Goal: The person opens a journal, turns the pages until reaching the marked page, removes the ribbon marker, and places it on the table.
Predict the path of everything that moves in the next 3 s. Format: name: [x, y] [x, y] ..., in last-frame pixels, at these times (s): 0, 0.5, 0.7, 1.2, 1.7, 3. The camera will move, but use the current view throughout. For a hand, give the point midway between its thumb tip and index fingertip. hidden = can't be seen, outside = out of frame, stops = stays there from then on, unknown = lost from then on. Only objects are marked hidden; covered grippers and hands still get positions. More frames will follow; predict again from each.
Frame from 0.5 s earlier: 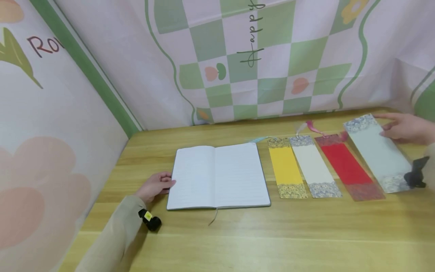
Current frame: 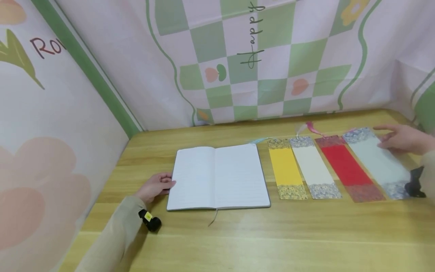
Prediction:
green-covered journal: [217, 178] [217, 177] [217, 177] [218, 174] [235, 176] [241, 175]
left hand: [184, 180] [184, 179] [183, 180] [190, 163] [226, 157] [243, 188]

